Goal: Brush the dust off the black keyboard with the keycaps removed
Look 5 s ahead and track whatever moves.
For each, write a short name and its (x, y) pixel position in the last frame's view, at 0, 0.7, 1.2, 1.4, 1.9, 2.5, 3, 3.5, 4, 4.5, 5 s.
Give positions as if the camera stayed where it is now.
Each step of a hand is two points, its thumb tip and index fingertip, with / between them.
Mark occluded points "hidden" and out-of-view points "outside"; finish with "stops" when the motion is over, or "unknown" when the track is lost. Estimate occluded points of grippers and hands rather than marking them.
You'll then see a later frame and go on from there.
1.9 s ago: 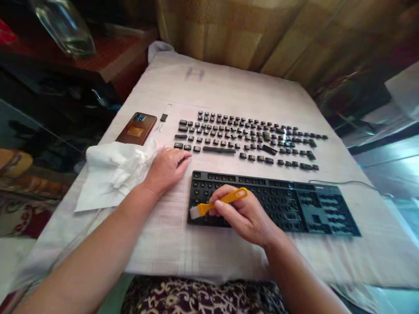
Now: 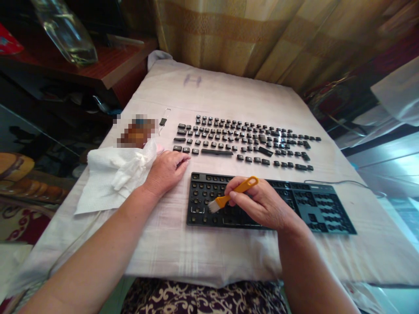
small yellow-handled brush: (233, 194) (221, 193) (236, 186) (221, 188) (238, 187) (243, 187) (234, 184) (233, 183) (232, 184) (241, 184) (241, 187)
right hand: (231, 192)/(228, 199) (220, 194)/(212, 197) (231, 188)/(225, 190) (219, 190)/(212, 191) (235, 189)/(227, 190) (242, 189)/(235, 190) (231, 186)/(224, 187) (230, 185)/(222, 187) (229, 186)/(219, 188) (237, 186)/(229, 188) (238, 188)/(229, 190)

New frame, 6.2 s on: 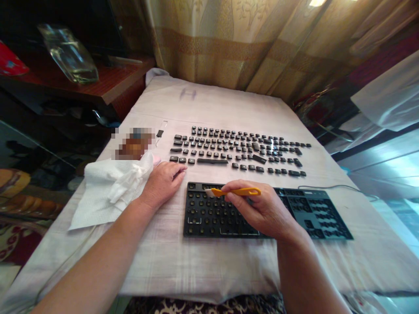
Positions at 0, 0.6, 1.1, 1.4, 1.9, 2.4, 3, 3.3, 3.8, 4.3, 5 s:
small yellow-handled brush: (233, 192) (231, 191) (228, 193) (229, 191) (255, 182) (247, 190) (249, 195) (243, 196) (244, 196) (238, 200) (266, 194)
right hand: (228, 194)/(222, 194) (225, 192)/(220, 194) (224, 194)/(218, 196) (225, 194)/(220, 196) (249, 180)/(245, 177) (243, 190)/(239, 191) (242, 194)/(238, 196) (238, 196)/(234, 200) (240, 196)/(235, 197) (232, 201)/(227, 201) (255, 195)/(251, 191)

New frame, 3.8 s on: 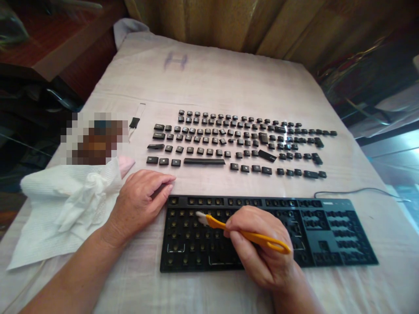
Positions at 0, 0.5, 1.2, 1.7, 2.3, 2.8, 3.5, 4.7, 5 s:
small yellow-handled brush: (242, 233) (232, 241) (277, 238) (253, 235) (260, 233) (248, 229) (247, 227) (245, 230) (247, 231)
right hand: (236, 229)/(228, 236) (224, 239)/(214, 246) (259, 230)/(254, 233) (245, 230)/(238, 236) (249, 227)/(241, 233) (241, 224)/(233, 233) stops

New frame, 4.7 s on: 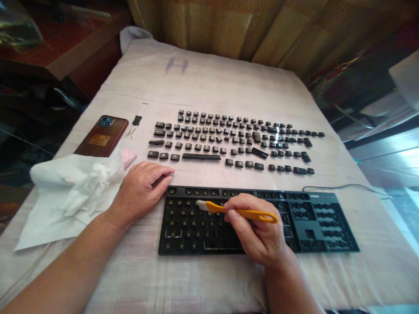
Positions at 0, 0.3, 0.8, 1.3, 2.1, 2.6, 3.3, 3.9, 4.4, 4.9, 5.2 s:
small yellow-handled brush: (236, 212) (237, 212) (240, 217) (235, 227) (221, 230) (234, 222) (237, 212) (246, 217) (235, 203) (224, 213) (218, 213)
left hand: (171, 177)/(173, 174) (170, 176)/(172, 175) (170, 177)/(173, 176) (170, 178)/(173, 178) (171, 178)/(174, 178) (173, 181)/(174, 181) (173, 177)/(171, 181) (168, 171)/(166, 177) (170, 177)/(169, 180) (170, 176)/(166, 185) (170, 176)/(167, 185)
right hand: (232, 210)/(226, 215) (234, 209)/(227, 213) (232, 213)/(224, 217) (228, 222)/(219, 228) (217, 225)/(209, 234) (228, 218)/(219, 225) (233, 209)/(224, 211) (240, 219)/(229, 217) (228, 199)/(224, 203) (218, 209)/(212, 213) (214, 210)/(205, 215)

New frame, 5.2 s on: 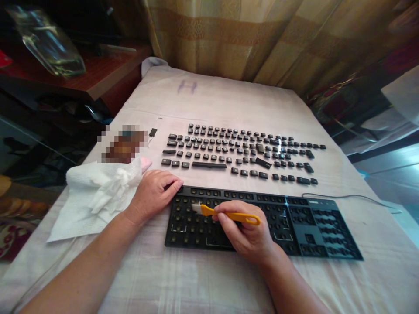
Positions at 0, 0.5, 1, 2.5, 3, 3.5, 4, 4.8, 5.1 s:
small yellow-handled brush: (226, 215) (224, 213) (226, 212) (223, 211) (219, 215) (231, 204) (217, 207) (210, 206) (208, 207)
left hand: (181, 181)/(178, 190) (182, 182)/(178, 189) (182, 182)/(179, 189) (176, 179)/(180, 176) stops
right hand: (222, 212)/(214, 216) (220, 211)/(213, 215) (222, 210)/(215, 212) (217, 212)/(211, 211) (215, 214)/(209, 213) (225, 203)/(221, 201) (209, 203)/(207, 213) (206, 203)/(201, 205) (204, 205)/(198, 206)

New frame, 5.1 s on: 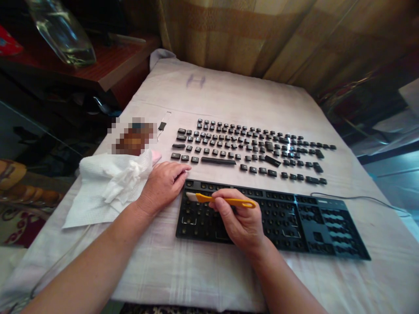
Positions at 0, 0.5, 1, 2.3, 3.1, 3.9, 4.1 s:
small yellow-handled brush: (221, 201) (216, 201) (219, 204) (220, 206) (224, 205) (221, 205) (213, 212)
right hand: (217, 199)/(211, 199) (213, 201)/(207, 203) (217, 202)/(212, 207) (217, 204)/(209, 205) (220, 201)/(213, 206) (218, 203)/(211, 208) (213, 208)/(207, 215)

